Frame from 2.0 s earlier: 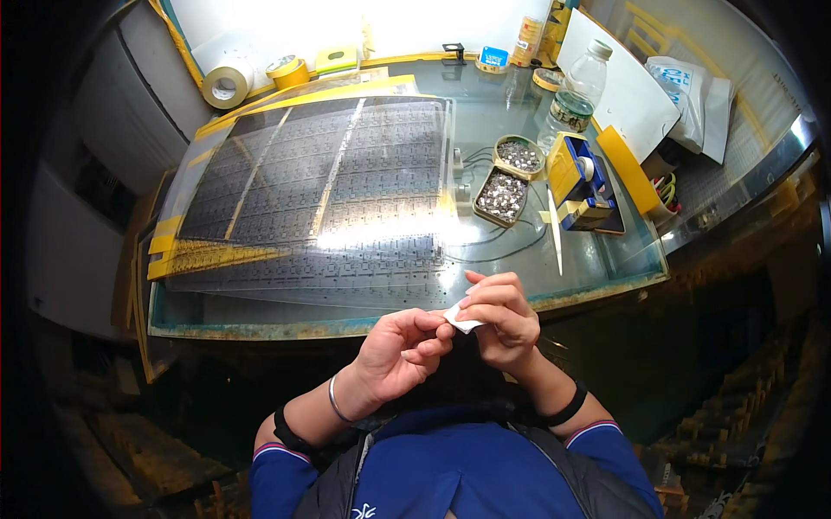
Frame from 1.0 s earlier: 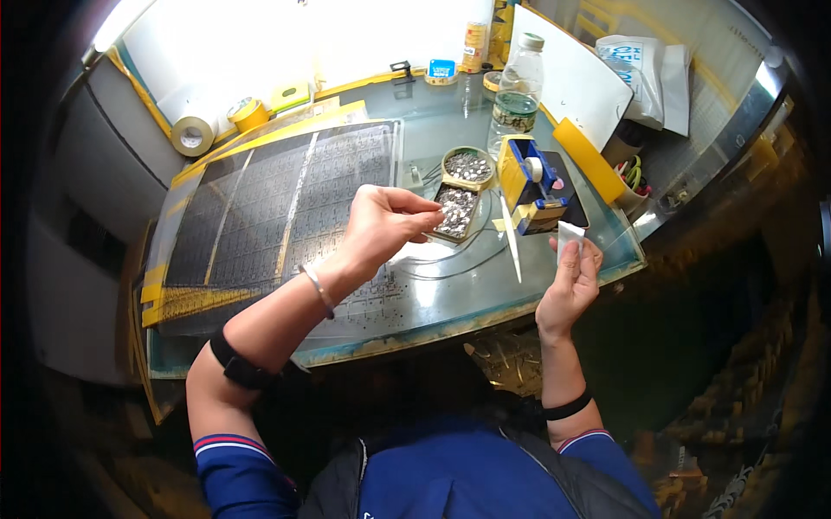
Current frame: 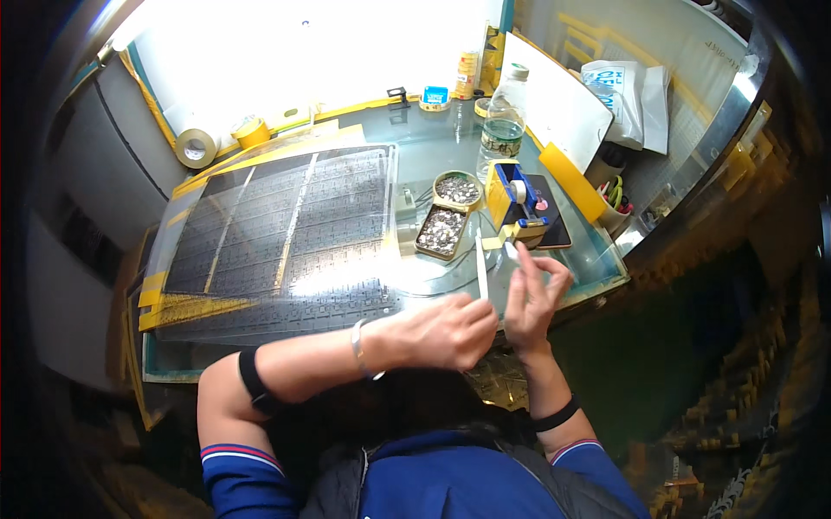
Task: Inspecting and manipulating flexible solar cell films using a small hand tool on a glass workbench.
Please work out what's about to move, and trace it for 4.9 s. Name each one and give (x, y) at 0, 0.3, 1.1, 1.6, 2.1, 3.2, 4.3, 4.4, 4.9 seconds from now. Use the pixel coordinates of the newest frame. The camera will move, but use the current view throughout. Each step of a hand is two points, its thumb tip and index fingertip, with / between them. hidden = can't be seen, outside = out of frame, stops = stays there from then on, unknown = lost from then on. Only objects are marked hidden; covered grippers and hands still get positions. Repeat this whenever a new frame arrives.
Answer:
folded white tissue: (512, 252) (494, 270) stops
white-handled craft knife: (482, 272) (438, 326) (451, 365) (450, 370) (442, 383) (438, 383) (430, 346) stops
left hand: (463, 337)/(481, 321) (425, 393)/(436, 380) (376, 361)/(375, 337) (382, 360)/(378, 335) (387, 364)/(384, 341) (386, 362)/(383, 342) (383, 339)/(383, 332) (381, 338)/(383, 332) (380, 334)/(383, 321)
right hand: (519, 277)/(525, 245) (427, 331)/(423, 301) (423, 357)/(416, 349) (421, 359)/(416, 354) (418, 365)/(412, 360) (415, 363)/(411, 358) (404, 328)/(403, 320) stops

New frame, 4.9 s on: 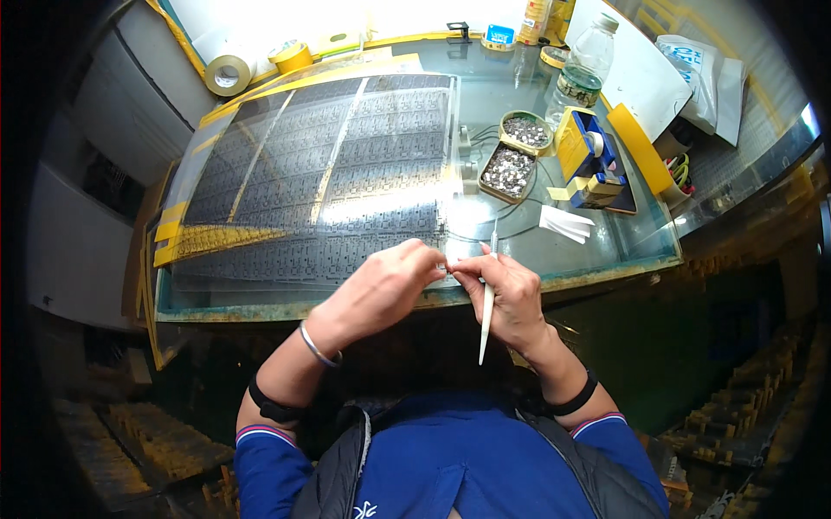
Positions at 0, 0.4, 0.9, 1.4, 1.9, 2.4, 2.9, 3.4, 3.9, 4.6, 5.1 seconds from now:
white-handled craft knife: (488, 297) (488, 297) (486, 297) (487, 296) (493, 296) (495, 291) (519, 290) (508, 294) (518, 291) (514, 298) (511, 301)
left hand: (431, 276)/(437, 263) (424, 289)/(427, 281) (428, 294)/(426, 287) (434, 282)/(444, 268) (445, 286)/(446, 271) (448, 272)/(442, 265) (435, 255)/(433, 223) (433, 272)/(433, 239) (443, 281)/(443, 269) (446, 283)/(452, 272) (443, 284)/(450, 276)
right hand: (461, 273)/(462, 265) (461, 275)/(462, 265) (463, 275)/(465, 266) (462, 274)/(464, 266) (467, 273)/(466, 264) (470, 270)/(474, 263) (464, 269)/(474, 253) (450, 281)/(463, 263) (462, 273)/(486, 260) (455, 281)/(478, 271) (454, 284)/(476, 277)

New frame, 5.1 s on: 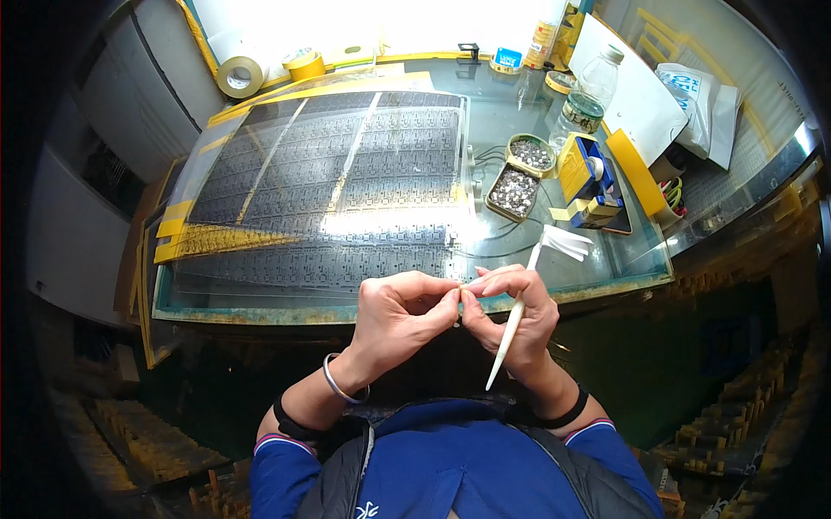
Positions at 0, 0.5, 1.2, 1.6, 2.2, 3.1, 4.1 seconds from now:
white-handled craft knife: (517, 311) (517, 312) (518, 313) (521, 309) (545, 301) (645, 321) (543, 277)
left hand: (453, 294)/(459, 288) (453, 292)/(461, 289) (456, 294)/(463, 292) (456, 296)/(463, 293) (442, 281)/(457, 290) (382, 264)/(375, 298) (505, 176)/(510, 174)
right hand: (463, 295)/(485, 289) (465, 295)/(485, 291) (465, 298)/(492, 296) (466, 298)/(496, 293) (498, 284)/(522, 281) (645, 297)/(651, 301) (513, 256)/(520, 249)

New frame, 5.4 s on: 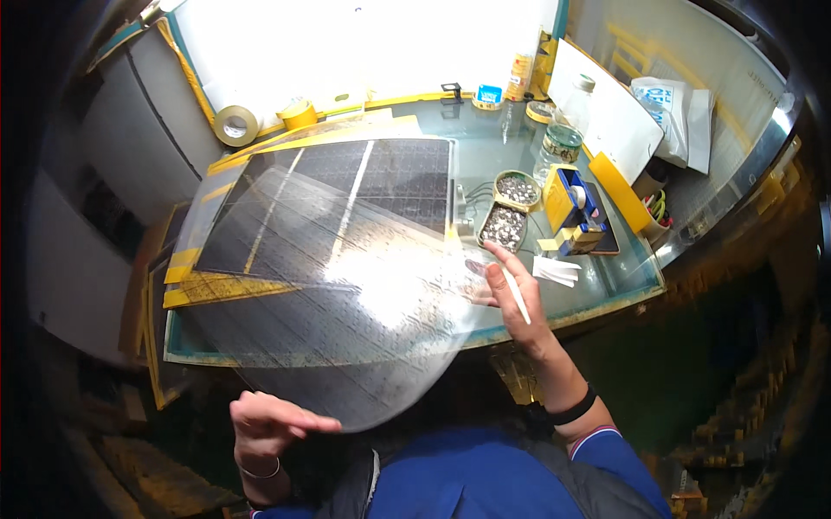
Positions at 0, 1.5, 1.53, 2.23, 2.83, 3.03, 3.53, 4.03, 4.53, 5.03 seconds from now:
white-handled craft knife: (515, 293) (504, 364) (504, 365) (510, 364) (502, 370) (499, 372) (495, 342) (487, 344) stops
transparent film with printed circuit pattern: (351, 288) (343, 256) (343, 257) (352, 249) stops
left hand: (309, 432)/(312, 423) (414, 377)/(410, 349) (414, 375)/(411, 351) (435, 359)/(434, 341) (437, 364)/(440, 345) (436, 364)/(439, 346) (438, 342)/(433, 333) (438, 340)/(437, 331) (438, 335)/(440, 325) (437, 361)/(439, 339)
right hand: (490, 265)/(483, 245) (468, 353)/(466, 341) (467, 353)/(465, 342) (474, 356)/(472, 348) (468, 355)/(467, 351) (467, 355)/(465, 351) (465, 321)/(459, 306) (454, 341)/(455, 318) (452, 341)/(456, 321) (458, 339)/(457, 327)

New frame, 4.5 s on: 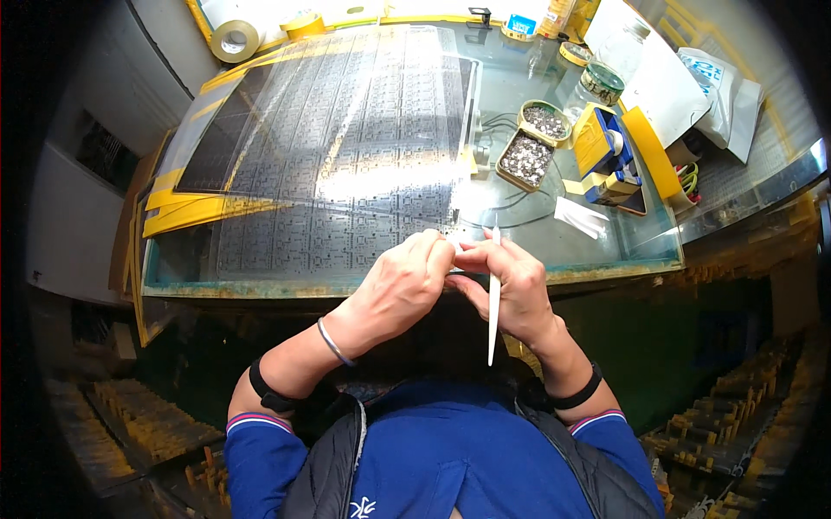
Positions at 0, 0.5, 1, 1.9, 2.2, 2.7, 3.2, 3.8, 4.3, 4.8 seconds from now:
white-handled craft knife: (495, 291) (497, 296) (486, 296) (500, 287) (500, 282) (542, 283) (665, 322) (663, 324) (487, 304) (482, 302)
transparent film with printed circuit pattern: (353, 153) (351, 158) (348, 160) (353, 154) (353, 154) (353, 154) (353, 154) (353, 154) (358, 147) (358, 134)
left hand: (439, 271)/(443, 260) (436, 301)/(441, 276) (441, 301)/(442, 275) (442, 296)/(442, 278) (444, 293)/(445, 274) (443, 278)/(438, 272) (440, 263)/(440, 258) (441, 266)/(446, 258) (406, 244)/(390, 232) (531, 151)/(525, 142)
right hand: (456, 279)/(462, 257) (463, 278)/(463, 263) (460, 284)/(463, 276) (463, 264)/(485, 271) (465, 258)/(489, 265) (508, 248)/(527, 250) (665, 294)/(671, 300) (671, 297)/(676, 295) (460, 288)/(460, 283) (452, 290)/(455, 282)

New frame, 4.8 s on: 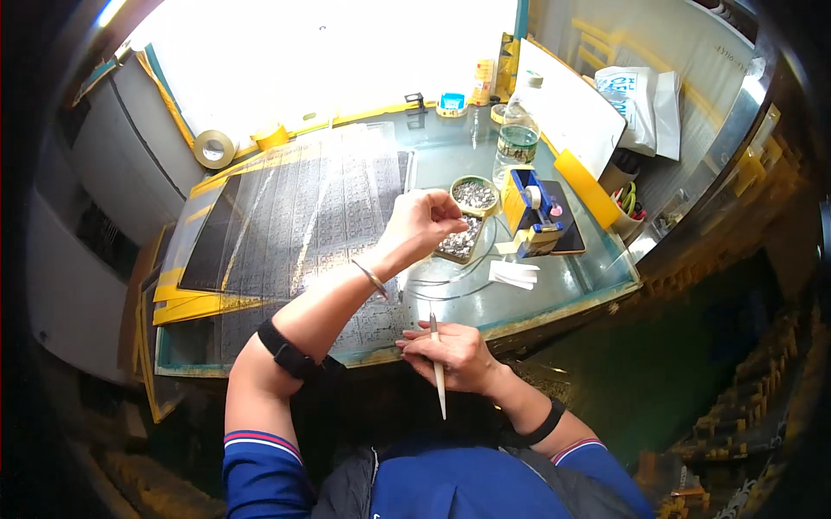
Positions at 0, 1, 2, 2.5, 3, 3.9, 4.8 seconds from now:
white-handled craft knife: (438, 363) (473, 365) (461, 367) (458, 334) (455, 333) (463, 328) (465, 337)
transparent film with printed circuit pattern: (316, 241) (316, 257) (313, 258) (311, 257) (313, 257) (306, 258) (302, 263)
left hand: (460, 226)/(456, 220) (418, 376)/(414, 341) (411, 370)/(414, 347) (410, 332)/(407, 324) (411, 326)/(408, 322) (413, 357)/(411, 339) (404, 338)/(402, 327)
right hand: (411, 357)/(410, 349) (443, 350)/(437, 343) (438, 352)/(433, 346) (428, 328)/(423, 305) (422, 337)/(423, 310) (430, 322)/(434, 312) (419, 332)/(433, 315)

